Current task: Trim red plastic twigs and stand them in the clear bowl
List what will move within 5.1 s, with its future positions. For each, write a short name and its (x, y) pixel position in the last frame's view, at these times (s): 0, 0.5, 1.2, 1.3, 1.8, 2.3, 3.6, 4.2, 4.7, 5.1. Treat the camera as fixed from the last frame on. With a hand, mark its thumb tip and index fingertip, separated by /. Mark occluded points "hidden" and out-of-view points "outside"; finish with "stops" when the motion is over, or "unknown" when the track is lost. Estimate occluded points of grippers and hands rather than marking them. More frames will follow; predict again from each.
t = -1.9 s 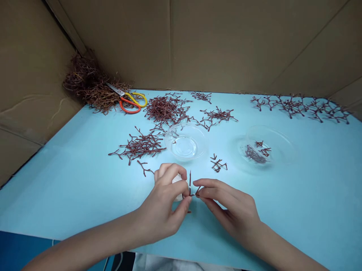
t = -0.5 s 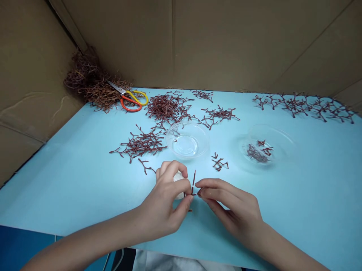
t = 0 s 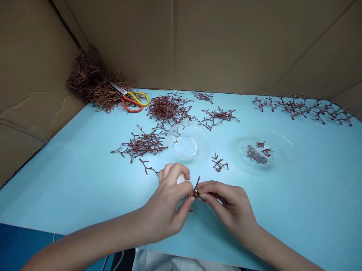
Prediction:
red branched plastic twig: (195, 194) (194, 191) (191, 184) (193, 185) (192, 190) (204, 201) (199, 193) (192, 192) (198, 194) (198, 194)
short red twig piece: (226, 166) (226, 166) (226, 166) (226, 166) (226, 166) (226, 166) (227, 165) (232, 167) (205, 192) (204, 191)
left hand: (187, 195)/(190, 204) (185, 191)/(191, 200) (185, 181)/(188, 189) (185, 181)/(188, 188) (186, 188)/(189, 197) (196, 200)/(200, 200) (194, 188)/(204, 195) (188, 186)/(191, 190) (189, 189)/(188, 203) (189, 190)/(188, 203)
right hand: (201, 192)/(197, 198) (199, 191)/(196, 196) (202, 189)/(195, 182) (198, 193)/(195, 186) (198, 193)/(192, 195) (207, 185)/(206, 191) (230, 167)/(226, 165) (230, 168)/(231, 170) (204, 197)/(207, 199) (204, 196)/(203, 199)

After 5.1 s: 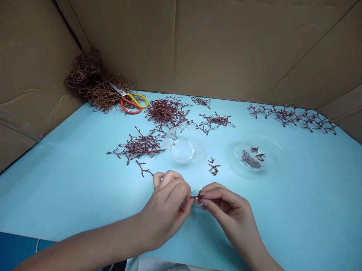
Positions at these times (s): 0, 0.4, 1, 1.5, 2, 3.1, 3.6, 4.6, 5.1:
red branched plastic twig: (194, 197) (194, 197) (193, 199) (193, 201) (191, 197) (193, 208) (193, 211) (197, 211) (244, 203)
left hand: (185, 193)/(184, 206) (185, 193)/(184, 205) (178, 194)/(184, 208) (180, 196)/(185, 210) (183, 193)/(180, 201) (184, 202)/(180, 221) (186, 204)/(183, 224) (191, 208)/(192, 218) (266, 211)/(234, 195)
right hand: (200, 199)/(199, 202) (199, 200)/(198, 202) (196, 200)/(192, 206) (194, 202)/(190, 206) (199, 206)/(196, 198) (202, 208)/(200, 222) (199, 212)/(199, 227) (205, 209)/(208, 216) (230, 224)/(222, 217)

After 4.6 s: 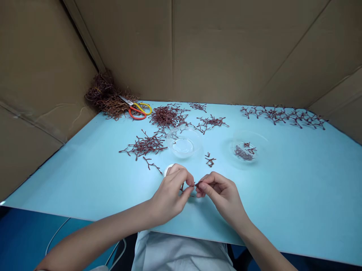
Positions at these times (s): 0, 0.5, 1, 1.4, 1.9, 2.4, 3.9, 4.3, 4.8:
red branched plastic twig: (193, 185) (226, 174) (310, 152) (282, 123) (265, 121) hidden hidden hidden hidden
long red forked twig: (152, 164) (152, 164) (152, 164) (152, 164) (152, 164) (152, 164) hidden (180, 155) (181, 154)
left hand: (189, 185)/(189, 190) (238, 174)/(218, 167) (312, 151)/(304, 140) (274, 120)/(268, 120) (259, 115)/(254, 113) (173, 116)/(172, 123) (139, 148)/(144, 144) (144, 145)/(144, 131) (165, 153)/(165, 162)
right hand: (198, 182)/(201, 189) (217, 190)/(214, 191) (307, 162)/(296, 173) (282, 125)/(278, 126) (268, 121)/(268, 120) (230, 128)/(222, 127) unknown

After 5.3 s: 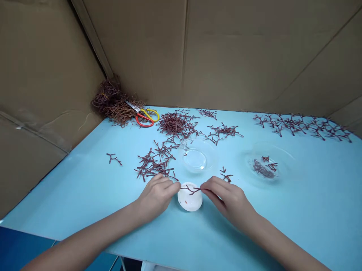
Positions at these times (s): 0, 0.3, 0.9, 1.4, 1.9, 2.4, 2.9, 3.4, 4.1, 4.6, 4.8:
long red forked twig: (191, 190) (189, 191) (188, 191) (188, 192) (187, 188) (183, 190) (185, 186) (189, 190) (192, 187) (195, 191) (194, 192)
left hand: (174, 184)/(177, 191) (174, 188)/(178, 194) (173, 189)/(178, 193) (172, 190)/(178, 194) (171, 180)/(174, 179) (171, 178)/(171, 184) (171, 177)/(171, 181) (176, 186)/(179, 193) (175, 187)/(180, 190) (179, 187)/(179, 195) (181, 190)/(180, 194)
right hand: (205, 188)/(200, 191) (203, 192)/(198, 196) (201, 192)/(197, 194) (200, 194)/(194, 194) (206, 189)/(200, 189) (197, 193)/(200, 204) (200, 189)/(197, 197) (209, 193)/(205, 197) (211, 192)/(206, 194) (213, 194)/(208, 197) (209, 193)/(205, 200)

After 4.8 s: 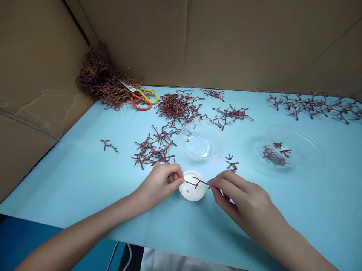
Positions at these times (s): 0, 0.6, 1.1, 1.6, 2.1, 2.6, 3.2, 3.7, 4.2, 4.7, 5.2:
long red forked twig: (197, 182) (196, 176) (201, 176) (195, 182) (201, 170) (195, 181) (201, 175) (200, 146) (191, 126) (192, 129) (190, 131)
left hand: (183, 178)/(182, 183) (177, 174)/(179, 171) (182, 170)/(182, 177) (184, 175)/(183, 186) (181, 163)/(180, 171) (182, 176)/(182, 184) (181, 168)/(179, 176) (186, 134)/(184, 141) (190, 115)/(187, 119) (193, 117)/(192, 122) (174, 135)/(171, 131)
right hand: (216, 185)/(210, 191) (217, 177)/(209, 181) (225, 181)/(217, 186) (214, 184)/(205, 189) (227, 175)/(220, 180) (215, 182)/(206, 188) (227, 179)/(220, 184) (227, 170)/(219, 159) (227, 177)/(218, 158) (216, 189)/(203, 178) (219, 190)/(207, 183)

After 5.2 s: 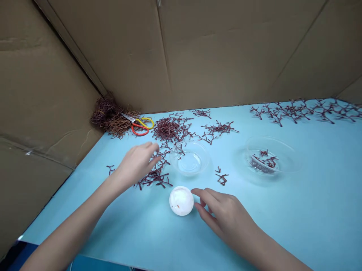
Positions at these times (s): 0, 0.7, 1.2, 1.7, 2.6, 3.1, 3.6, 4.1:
red forked plastic twig: hidden (162, 181) (161, 179) (148, 170) (175, 191) (181, 194) stops
left hand: (161, 155)/(160, 152) (161, 176)/(161, 179) (162, 176)/(159, 180) (150, 162)/(150, 168) (166, 192)/(170, 191) (164, 195)/(170, 202) (162, 196)/(165, 207) (163, 198)/(168, 206)
right hand: (198, 201)/(190, 196) (196, 200)/(189, 196) (197, 199)/(190, 196) (199, 197)/(191, 191) (185, 186)/(179, 191) (194, 196)/(191, 204) (188, 197)/(187, 209) (190, 196)/(188, 206)

